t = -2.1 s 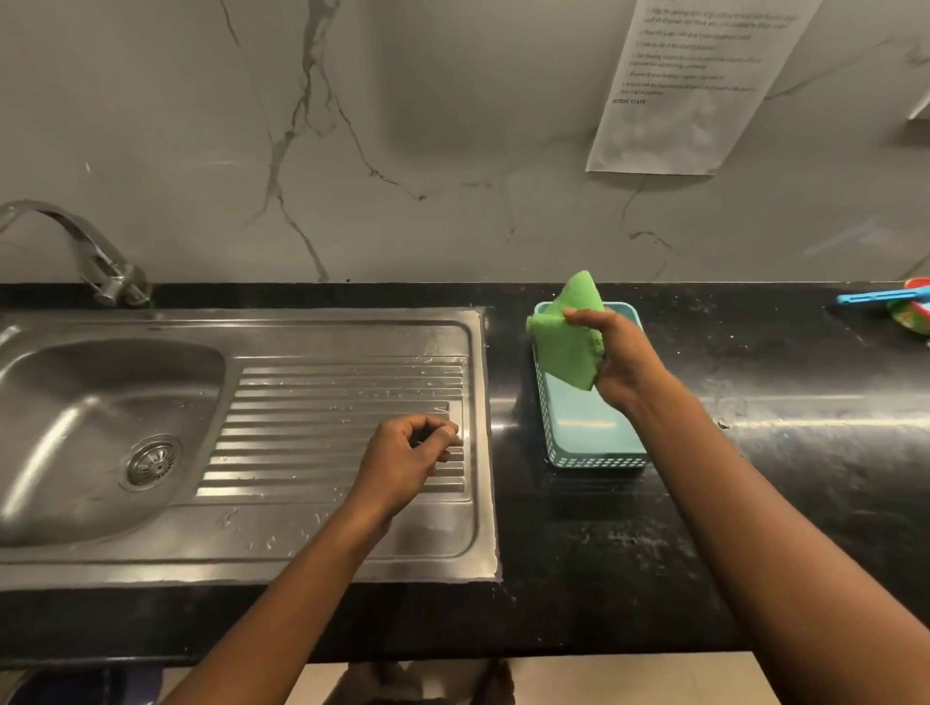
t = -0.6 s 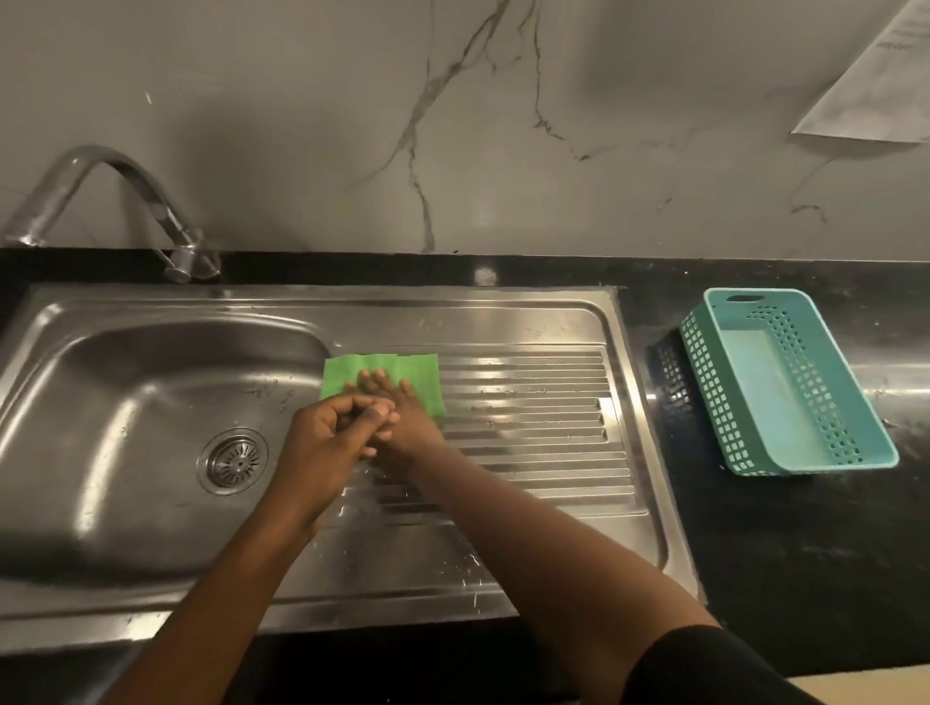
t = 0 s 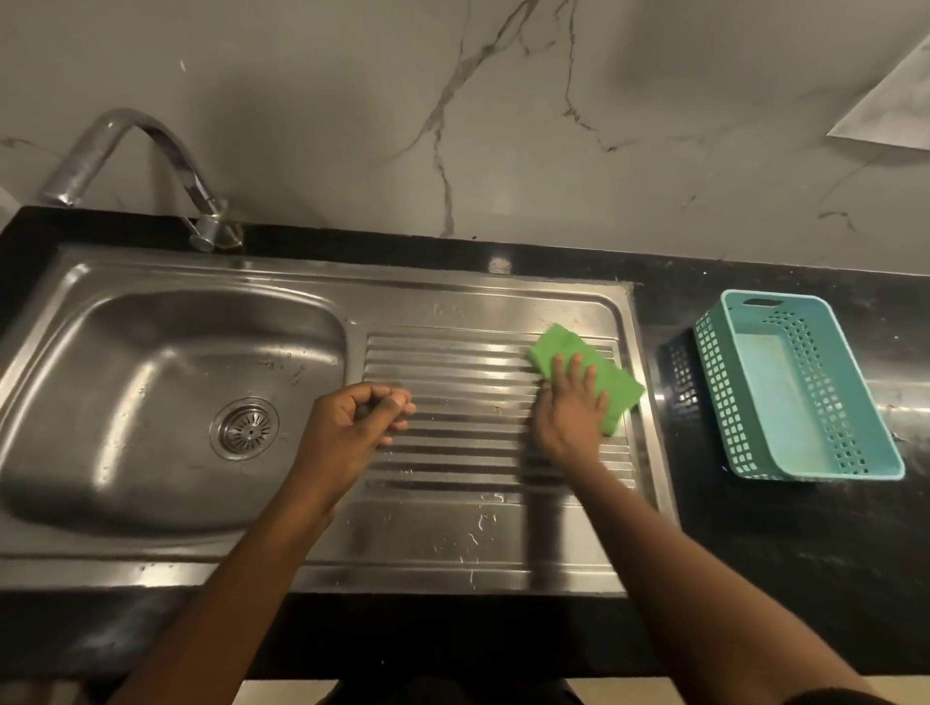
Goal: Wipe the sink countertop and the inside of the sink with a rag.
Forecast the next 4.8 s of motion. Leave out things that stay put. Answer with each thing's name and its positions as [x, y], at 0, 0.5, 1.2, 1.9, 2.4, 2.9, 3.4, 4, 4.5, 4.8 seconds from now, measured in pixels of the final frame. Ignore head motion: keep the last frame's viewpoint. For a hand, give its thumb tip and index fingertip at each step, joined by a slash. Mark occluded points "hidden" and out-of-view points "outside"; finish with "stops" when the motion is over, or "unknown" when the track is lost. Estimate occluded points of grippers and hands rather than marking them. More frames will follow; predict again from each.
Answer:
green cleaning rag: [586, 376] [502, 377] [402, 352] [450, 308] [483, 313] [484, 307] [348, 315] [509, 336] [463, 356] [587, 360]
left hand: [395, 396]/[406, 394] [380, 400]/[392, 400] [324, 366]/[338, 366] [329, 369]/[341, 373] [338, 360]/[350, 363] [326, 358]/[337, 360] [279, 389]/[295, 380] [301, 387]/[317, 379] [302, 382]/[318, 373] [300, 390]/[317, 381]
right hand: [544, 385]/[556, 356] [492, 409]/[477, 373] [387, 385]/[382, 353] [414, 320]/[427, 294] [472, 342]/[461, 314] [450, 312]/[470, 290] [333, 351]/[318, 328] [483, 354]/[491, 330] [452, 387]/[450, 353] [578, 382]/[587, 369]

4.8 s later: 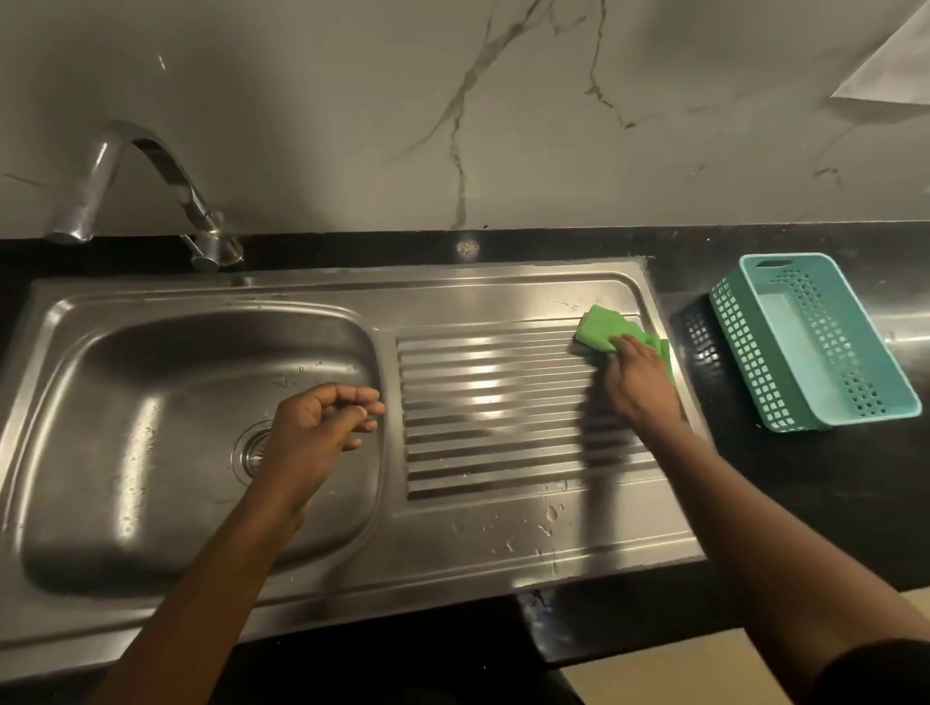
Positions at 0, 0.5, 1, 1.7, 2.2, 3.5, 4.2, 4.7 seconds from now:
green cleaning rag: [620, 339] [428, 366] [584, 392] [566, 407] [418, 434] [385, 532] [669, 523] [383, 577]
left hand: [358, 410]/[373, 398] [348, 404]/[364, 392] [372, 416]/[392, 400] [394, 457]/[415, 440] [377, 450]/[396, 439] [389, 474]/[413, 460] [409, 478]/[432, 468] [443, 479]/[470, 470]
right hand: [615, 361]/[618, 347] [400, 397]/[404, 360] [603, 354]/[592, 364] [543, 416]/[571, 386] [417, 481]/[408, 429] [386, 569]/[376, 511] [658, 541]/[659, 540] [383, 613]/[367, 565]

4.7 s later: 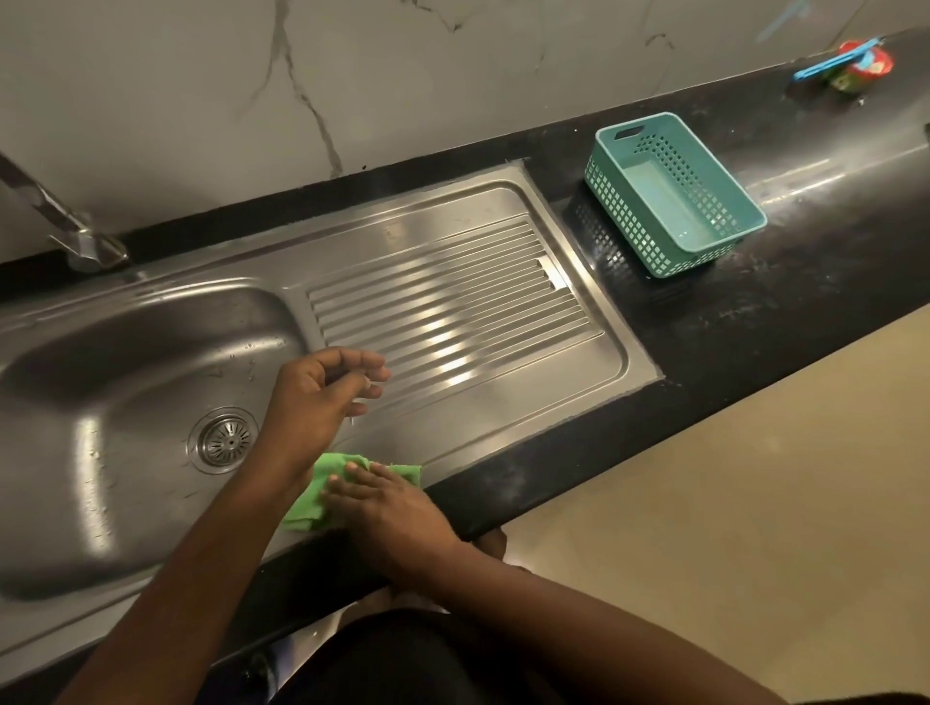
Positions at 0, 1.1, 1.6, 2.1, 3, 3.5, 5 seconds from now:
green cleaning rag: [343, 490] [475, 365] [489, 346] [374, 375] [379, 355] [397, 358] [516, 239]
left hand: [360, 379]/[380, 362] [335, 387]/[350, 368] [313, 391]/[328, 372] [299, 391]/[314, 371] [271, 394]/[284, 375] [273, 384]/[286, 366] [310, 368]/[324, 350]
right hand: [349, 517]/[325, 485] [475, 396]/[473, 355] [514, 377]/[497, 332] [392, 429]/[383, 368] [384, 397]/[378, 341] [437, 387]/[411, 354] [521, 271]/[518, 263]

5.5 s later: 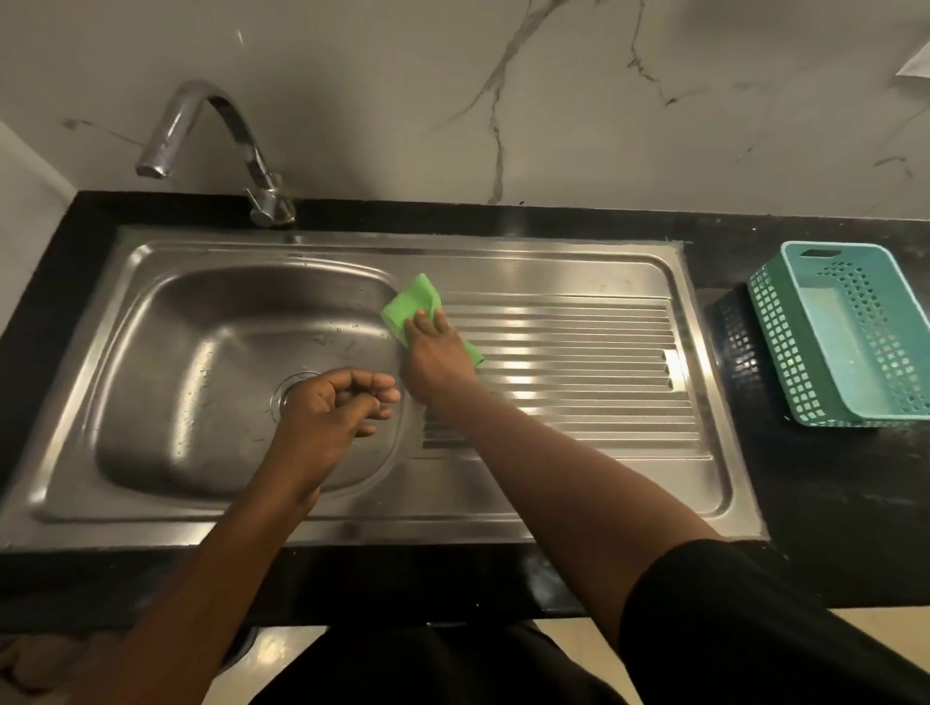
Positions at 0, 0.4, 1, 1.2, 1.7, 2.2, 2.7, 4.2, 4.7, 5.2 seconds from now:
green cleaning rag: [426, 320] [615, 307] [421, 302] [407, 323] [385, 451] [393, 458] [218, 538] [207, 536] [30, 525] [26, 407]
left hand: [369, 399]/[387, 386] [354, 400]/[373, 385] [307, 412]/[325, 394] [283, 416]/[302, 398] [260, 426]/[278, 412] [220, 463]/[234, 446] [154, 460]/[167, 440] [13, 393]/[29, 372] outside/[12, 367] outside
right hand: [417, 361]/[416, 320] [608, 348]/[621, 318] [393, 330]/[408, 300] [388, 362]/[391, 329] [374, 504]/[364, 455] [413, 510]/[399, 465] [258, 544]/[236, 524] [224, 545]/[183, 519] [25, 555]/outside [26, 432]/[46, 378]

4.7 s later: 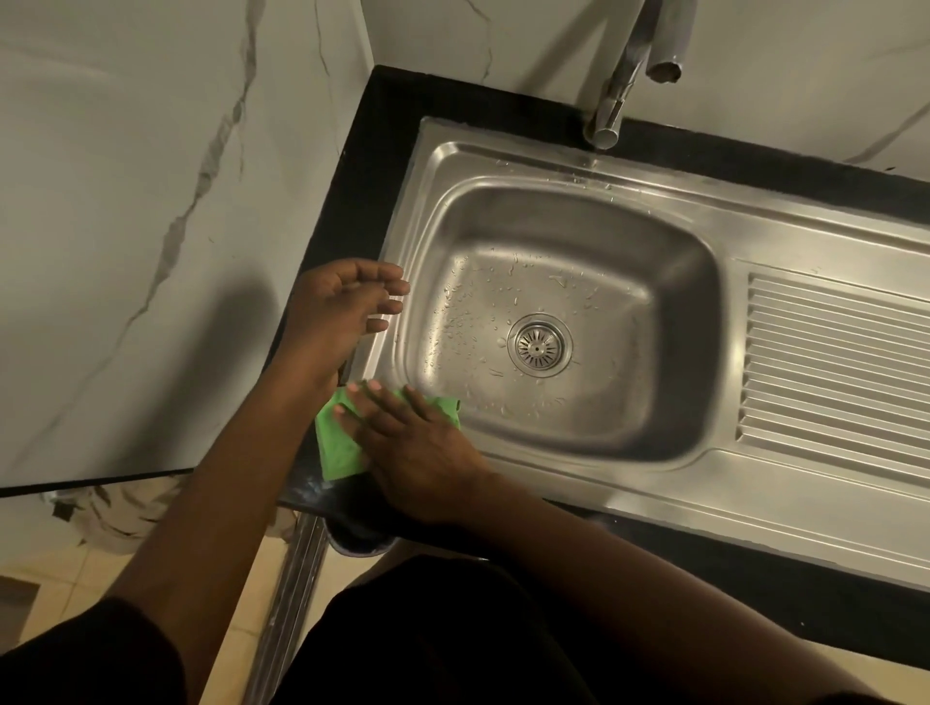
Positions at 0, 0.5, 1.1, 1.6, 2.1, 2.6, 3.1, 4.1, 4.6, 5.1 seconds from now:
green cleaning rag: [371, 430] [361, 310] [367, 307] [449, 441] [714, 248] [663, 200] [474, 192] [605, 165] [451, 145] [480, 164]
left hand: [379, 290]/[397, 275] [344, 266]/[360, 252] [336, 275]/[354, 257] [387, 258]/[402, 240] [481, 269]/[505, 258] [463, 266]/[483, 255] [420, 255]/[442, 243] [402, 275]/[424, 261] [391, 268]/[412, 259] [389, 273]/[409, 260]
right hand: [369, 458]/[344, 404] [362, 335]/[376, 282] [371, 349]/[387, 282] [469, 461]/[435, 417] [733, 240]/[734, 208] [641, 230]/[672, 186] [469, 212]/[458, 178] [577, 203]/[593, 166] [453, 191]/[448, 147] [503, 200]/[475, 160]

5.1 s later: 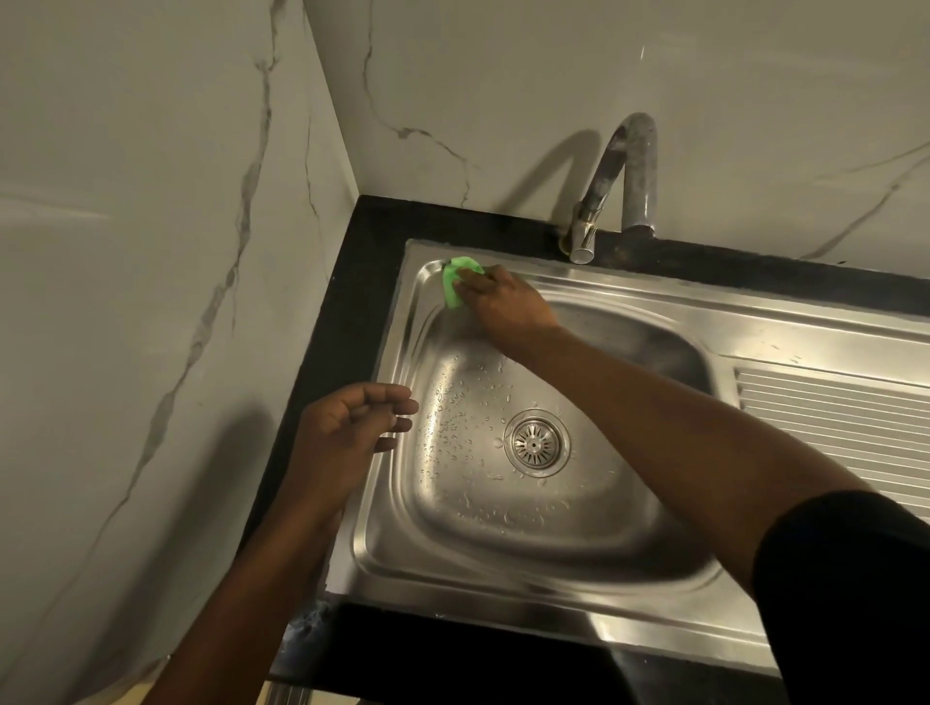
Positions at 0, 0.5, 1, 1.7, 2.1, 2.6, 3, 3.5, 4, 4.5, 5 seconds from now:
green cleaning rag: [465, 282] [532, 286] [440, 295] [413, 532] [545, 592] [652, 364] [638, 451] [622, 558] [449, 528] [598, 548] [405, 487]
left hand: [384, 410]/[405, 396] [383, 410]/[402, 397] [356, 412]/[378, 398] [369, 432]/[391, 418] [387, 439]/[408, 421] [422, 463]/[444, 445] [438, 480]/[459, 463] [439, 458]/[459, 442] [409, 459]/[427, 442] [423, 444]/[442, 427] [372, 426]/[392, 404]
right hand: [490, 313]/[460, 278] [541, 296]/[526, 268] [417, 324]/[400, 274] [422, 576]/[381, 553] [585, 566]/[551, 577] [639, 384]/[609, 362] unknown

